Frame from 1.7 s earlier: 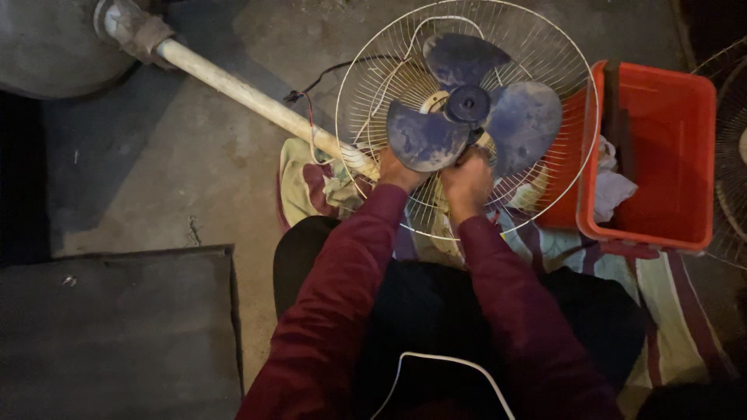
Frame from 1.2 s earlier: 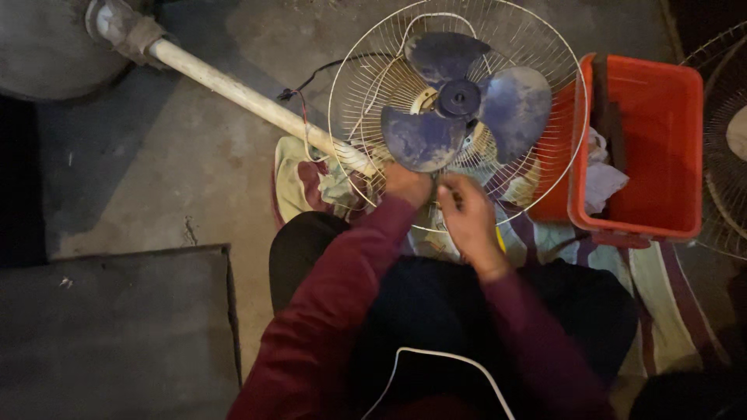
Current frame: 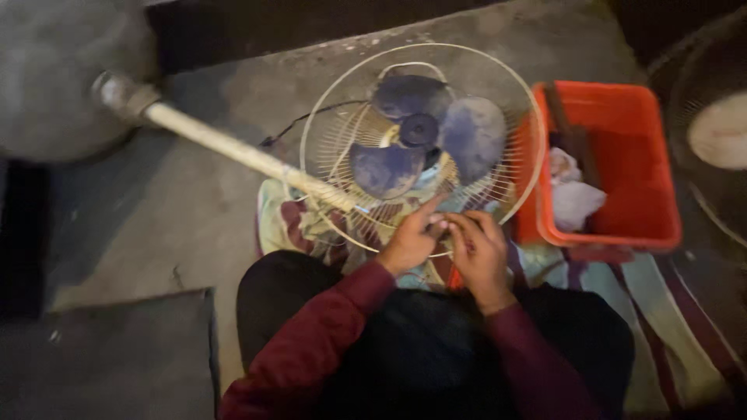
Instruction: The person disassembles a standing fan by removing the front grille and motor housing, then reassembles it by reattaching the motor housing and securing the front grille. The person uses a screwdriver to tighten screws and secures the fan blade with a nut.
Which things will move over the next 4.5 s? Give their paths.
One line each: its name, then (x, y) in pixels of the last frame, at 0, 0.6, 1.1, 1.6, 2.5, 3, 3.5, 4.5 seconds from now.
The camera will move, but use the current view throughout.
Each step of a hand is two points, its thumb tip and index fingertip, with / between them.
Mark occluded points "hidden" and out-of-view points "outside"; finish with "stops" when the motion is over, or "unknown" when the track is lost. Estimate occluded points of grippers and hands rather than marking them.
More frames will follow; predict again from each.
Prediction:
left hand: (447, 223)/(451, 191) (447, 221)/(452, 210) (453, 217)/(458, 206) (422, 178)/(421, 136) (414, 175)/(410, 138) (407, 171)/(401, 135) (394, 156)/(389, 134) (408, 204)/(390, 172)
right hand: (451, 227)/(452, 214) (455, 224)/(463, 215) (463, 219)/(469, 212) (480, 159)/(487, 158) (468, 174)/(473, 171) (494, 170)/(502, 173) (484, 173)/(490, 172) (407, 215)/(411, 213)

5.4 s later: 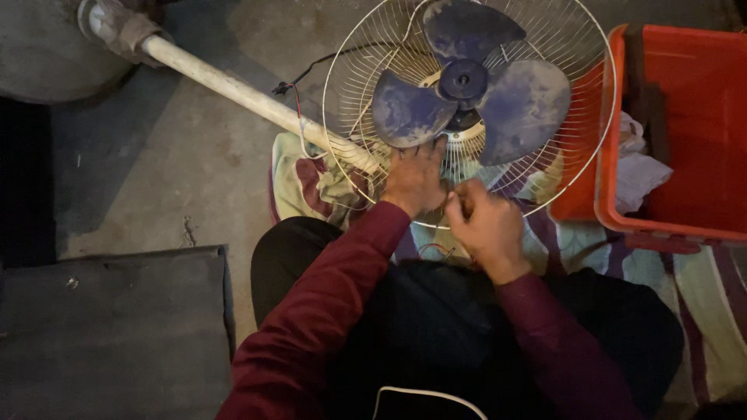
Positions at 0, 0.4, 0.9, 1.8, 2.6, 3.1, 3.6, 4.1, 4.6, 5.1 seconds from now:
standing fan head with white wire grille and blue blades: (465, 92) (465, 91) (466, 94) (465, 93) (467, 94) (468, 94) (466, 95) (465, 97) (464, 97) (470, 72)
left hand: (453, 186)/(441, 134) (453, 187)/(443, 134) (444, 175)/(444, 146) (458, 180)/(453, 146) (471, 186)/(462, 150) (476, 190)/(465, 148) (457, 181)/(465, 136) (450, 186)/(458, 139) (452, 179)/(451, 140) (453, 158)/(459, 115)
right hand: (451, 195)/(460, 191) (453, 199)/(459, 195) (449, 172)/(455, 148) (465, 173)/(472, 164) (499, 200)/(509, 198) (502, 213)/(504, 204) (474, 168)/(468, 161) (466, 171)/(463, 160) (462, 174)/(463, 159) (466, 164)/(469, 148)

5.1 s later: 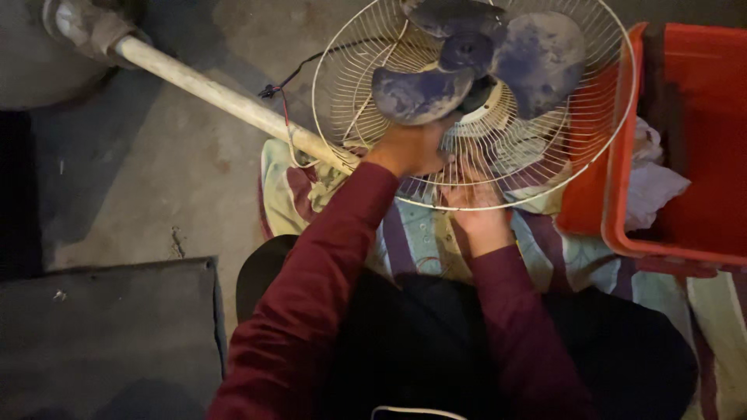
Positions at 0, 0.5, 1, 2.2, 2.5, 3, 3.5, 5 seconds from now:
standing fan head with white wire grille and blue blades: (469, 68) (470, 64) (470, 76) (461, 93) (469, 107) (464, 109) (465, 95) (479, 70)
left hand: (450, 160)/(457, 114) (459, 152)/(460, 107) (475, 155)/(468, 112) (479, 160)/(461, 127) (486, 187)/(472, 145) (477, 190)/(473, 145) (490, 199)/(479, 162) (491, 50)/(471, 32)
right hand: (466, 164)/(469, 148) (474, 165)/(478, 151) (485, 165)/(478, 159) (487, 184)/(483, 169) (512, 170)/(492, 171) (575, 171)/(572, 161) (525, 177)/(510, 169) (487, 190)/(474, 179)

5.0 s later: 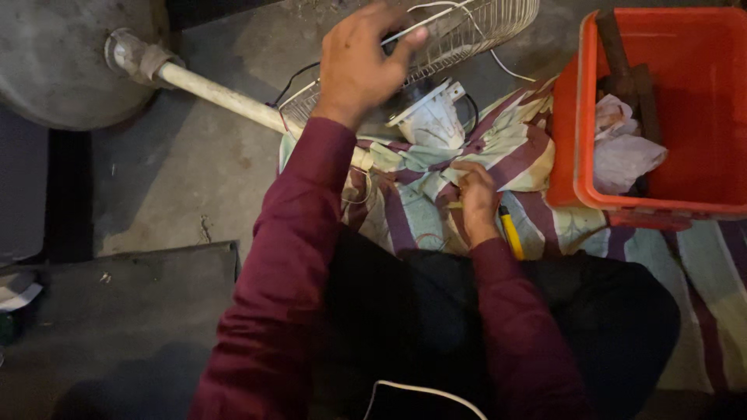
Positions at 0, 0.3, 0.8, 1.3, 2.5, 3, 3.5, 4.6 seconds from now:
standing fan head with white wire grille and blue blades: (418, 52) (406, 48) (390, 69) (395, 91) (398, 81) (402, 82) (405, 85) (411, 90)
left hand: (423, 33)/(407, 20) (406, 49)/(382, 51) (400, 59)/(383, 59) (441, 121)/(423, 118) (425, 121)/(404, 115) (425, 125)/(411, 116) (424, 124)/(407, 118) (428, 130)/(414, 125)
right hand: (467, 175)/(454, 165) (440, 126)/(441, 121) (423, 139)/(428, 136) (433, 173)/(439, 168) (427, 141)/(449, 147) (438, 138)/(461, 133) (441, 146)/(465, 136) (443, 146)/(464, 137)

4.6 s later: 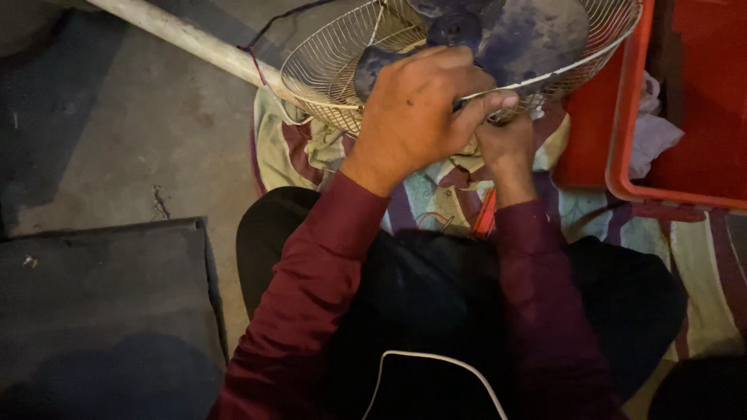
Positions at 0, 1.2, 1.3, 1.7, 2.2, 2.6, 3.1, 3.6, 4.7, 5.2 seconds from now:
standing fan head with white wire grille and blue blades: (458, 37) (459, 44) (458, 45) (469, 54) (472, 57) (482, 71) (482, 81) (487, 77) (480, 76) (470, 73)
left hand: (513, 103)/(488, 93) (514, 110)/(493, 100) (514, 112)/(493, 102) (522, 130)/(500, 117) (520, 138)/(499, 122) (493, 150)/(490, 106) (481, 192)/(496, 78) (500, 183)/(498, 81) (483, 167)/(461, 146) (464, 139)/(445, 130)
right hand: (471, 108)/(491, 98) (484, 117)/(497, 116) (486, 117)/(496, 116) (494, 114)/(485, 120) (487, 142)/(489, 137) (482, 152)/(499, 134) (484, 162)/(503, 131) (489, 160)/(502, 133) (490, 156)/(500, 144) (496, 154)/(500, 149)

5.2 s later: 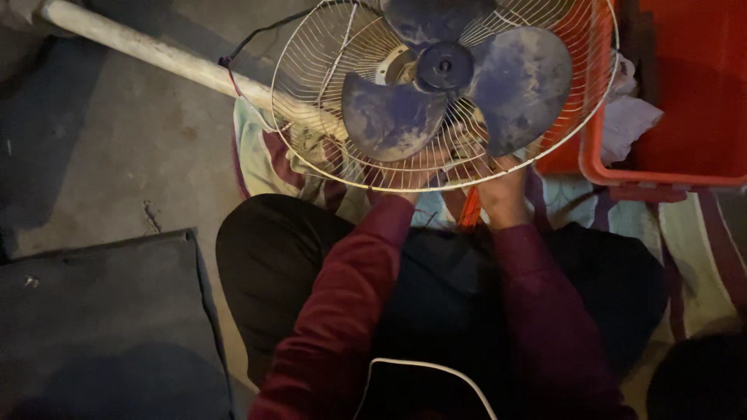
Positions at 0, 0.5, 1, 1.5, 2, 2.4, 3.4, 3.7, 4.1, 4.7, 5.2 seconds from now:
standing fan head with white wire grille and blue blades: (445, 72) (450, 82) (451, 83) (449, 89) (447, 94) (449, 101) (444, 65) (444, 65) (449, 56) (464, 59) (453, 51)
left hand: (444, 139)/(426, 130) (444, 140)/(426, 130) (445, 143)/(429, 131) (447, 137)/(430, 123) (447, 132)/(431, 116) (446, 132)/(431, 115) (430, 144)/(415, 128) (432, 139)/(418, 122) (435, 132)/(423, 113) (435, 183)/(425, 168) (434, 126)/(429, 108)
right hand: (475, 152)/(480, 147) (480, 158)/(494, 145) (475, 155)/(487, 137) (481, 165)/(487, 143) (481, 170)/(484, 153) (487, 153)/(487, 145) (420, 212)/(431, 202) (427, 209)/(429, 190) (442, 193)/(443, 179) (380, 205)/(378, 193) (404, 168)/(399, 150)

